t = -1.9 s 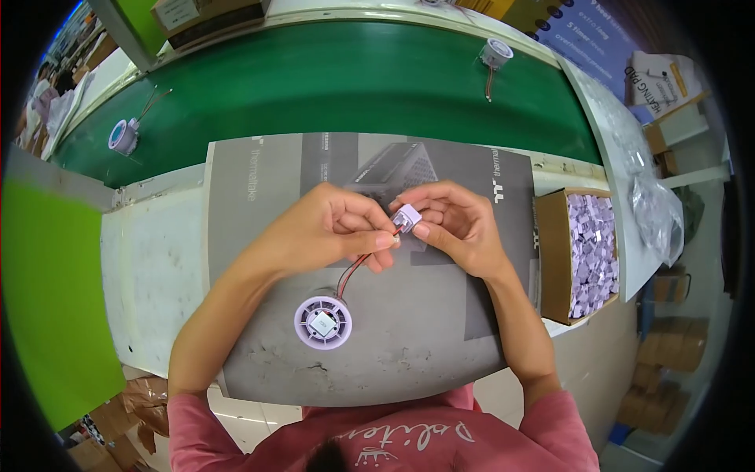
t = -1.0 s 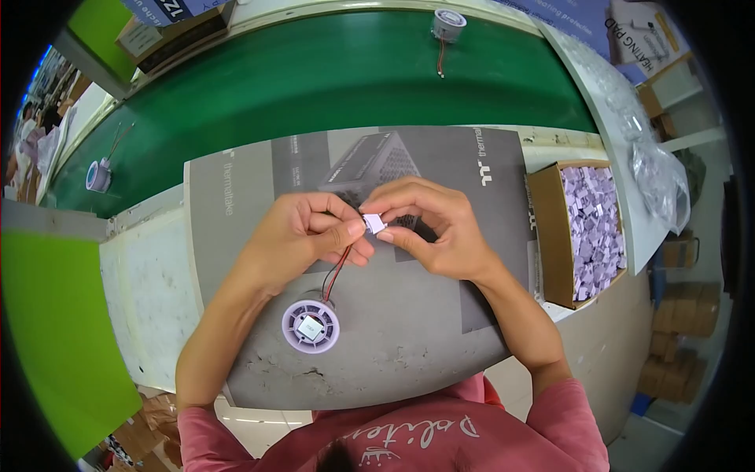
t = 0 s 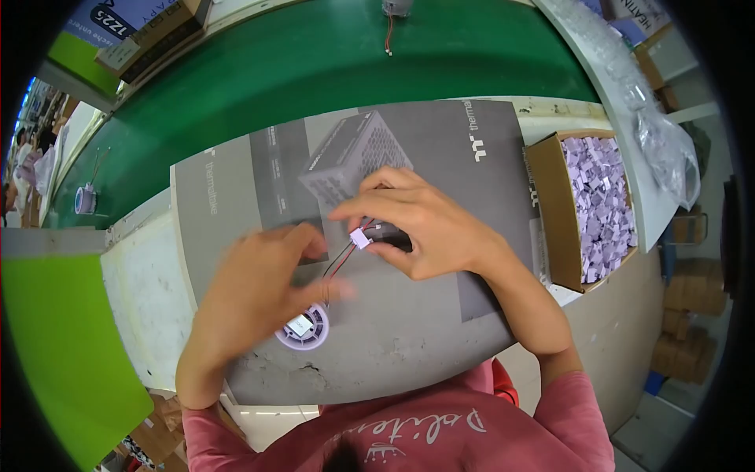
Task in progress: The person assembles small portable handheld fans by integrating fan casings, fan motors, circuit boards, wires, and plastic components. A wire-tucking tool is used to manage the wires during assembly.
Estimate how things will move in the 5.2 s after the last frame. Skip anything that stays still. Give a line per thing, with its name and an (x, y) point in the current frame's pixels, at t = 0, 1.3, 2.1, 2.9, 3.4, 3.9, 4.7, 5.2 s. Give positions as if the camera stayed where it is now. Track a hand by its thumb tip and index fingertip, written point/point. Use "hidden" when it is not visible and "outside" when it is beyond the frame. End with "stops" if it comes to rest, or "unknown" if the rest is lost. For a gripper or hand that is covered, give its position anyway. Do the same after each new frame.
lilac round fan casing with wires: (303, 324) (317, 234) (327, 230) (332, 214) (337, 208) (316, 226) (262, 312) (256, 376)
small lilac plastic hinge piece: (360, 238) (359, 209) (374, 216) (395, 197) (391, 195) (373, 206) (326, 284) (331, 354)
left hand: (338, 297)/(316, 257) (329, 284)/(314, 191) (341, 291)/(330, 183) (356, 272)/(327, 152) (361, 265)/(329, 148) (341, 279)/(287, 148) (300, 351)/(246, 245) (316, 402)/(171, 281)
right hand: (376, 246)/(343, 220) (368, 222)/(361, 196) (381, 238)/(377, 226) (395, 216)/(398, 192) (390, 209)/(393, 192) (379, 227)/(378, 201) (341, 295)/(317, 261) (347, 359)/(321, 352)

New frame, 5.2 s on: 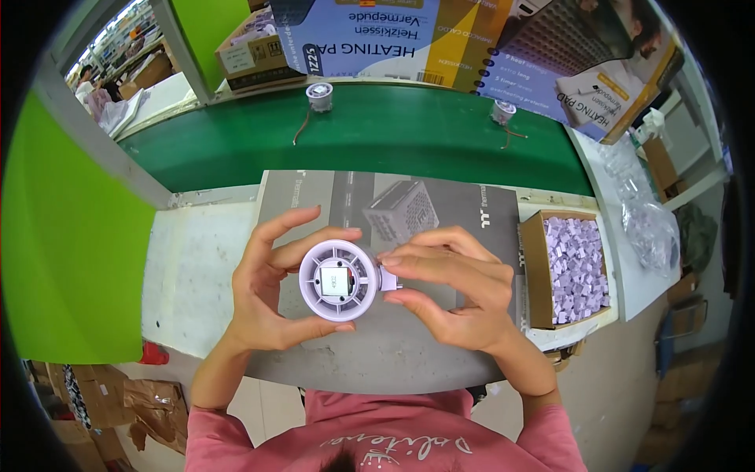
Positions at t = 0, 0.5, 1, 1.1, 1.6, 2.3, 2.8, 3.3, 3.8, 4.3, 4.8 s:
lilac round fan casing with wires: (339, 280) (327, 269) (264, 285) (254, 298) (220, 377) (222, 413) (230, 386) (244, 389) (252, 395) (252, 386) (254, 378)
small lilac plastic hinge piece: (388, 277) (373, 271) (301, 297) (294, 299) (247, 365) (247, 407) (238, 369) (245, 369) (254, 375) (253, 366) (251, 370)
lilac round fan casing with wires: (320, 97) (320, 97) (320, 97) (320, 97) (320, 97) (320, 97) (320, 97) (320, 97) (236, 111) (275, 197) (347, 255)
left hand: (355, 330)/(315, 209) (340, 312)/(289, 194) (258, 296)/(238, 223) (253, 325)/(240, 242) (196, 404)/(218, 342) (236, 445)/(205, 372) (248, 383)/(227, 367) (260, 380)/(232, 371) (270, 386)/(241, 376) (271, 379)/(240, 368) (272, 370)/(236, 361)
right hand: (391, 294)/(391, 262) (381, 291)/(377, 251) (319, 308)/(311, 279) (312, 307)/(304, 284) (271, 374)/(267, 368) (291, 390)/(270, 378) (307, 340)/(297, 335) (313, 338)/(302, 334) (250, 121)/(232, 101) (248, 227)/(221, 202) (301, 294)/(305, 244)

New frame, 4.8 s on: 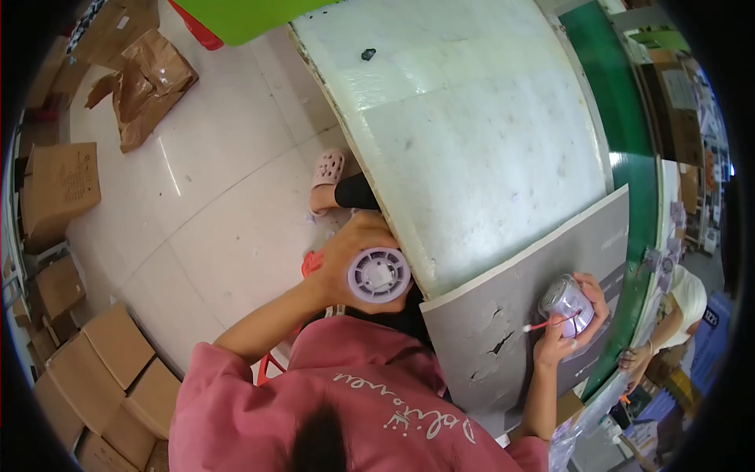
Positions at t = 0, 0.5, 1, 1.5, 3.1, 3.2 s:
lilac round fan casing with wires: (379, 275) (353, 302) (364, 294) (367, 291) (372, 285) (374, 289)
small lilac plastic hinge piece: (388, 265) (385, 272) (396, 268) (396, 261) (402, 255) (404, 255)
lilac round fan casing with wires: (566, 307) (564, 297) (570, 303) (579, 304) (597, 311) (597, 312)
left hand: (404, 287)/(394, 243) (389, 315)/(341, 282) (404, 307)/(358, 269) (395, 300)/(382, 269) (391, 290)/(390, 259) (388, 290)/(390, 261)
right hand: (548, 311)/(586, 282) (555, 310)/(587, 275) (559, 318)/(590, 279) (564, 320)/(596, 279) (580, 322)/(612, 285) (578, 313)/(615, 282)

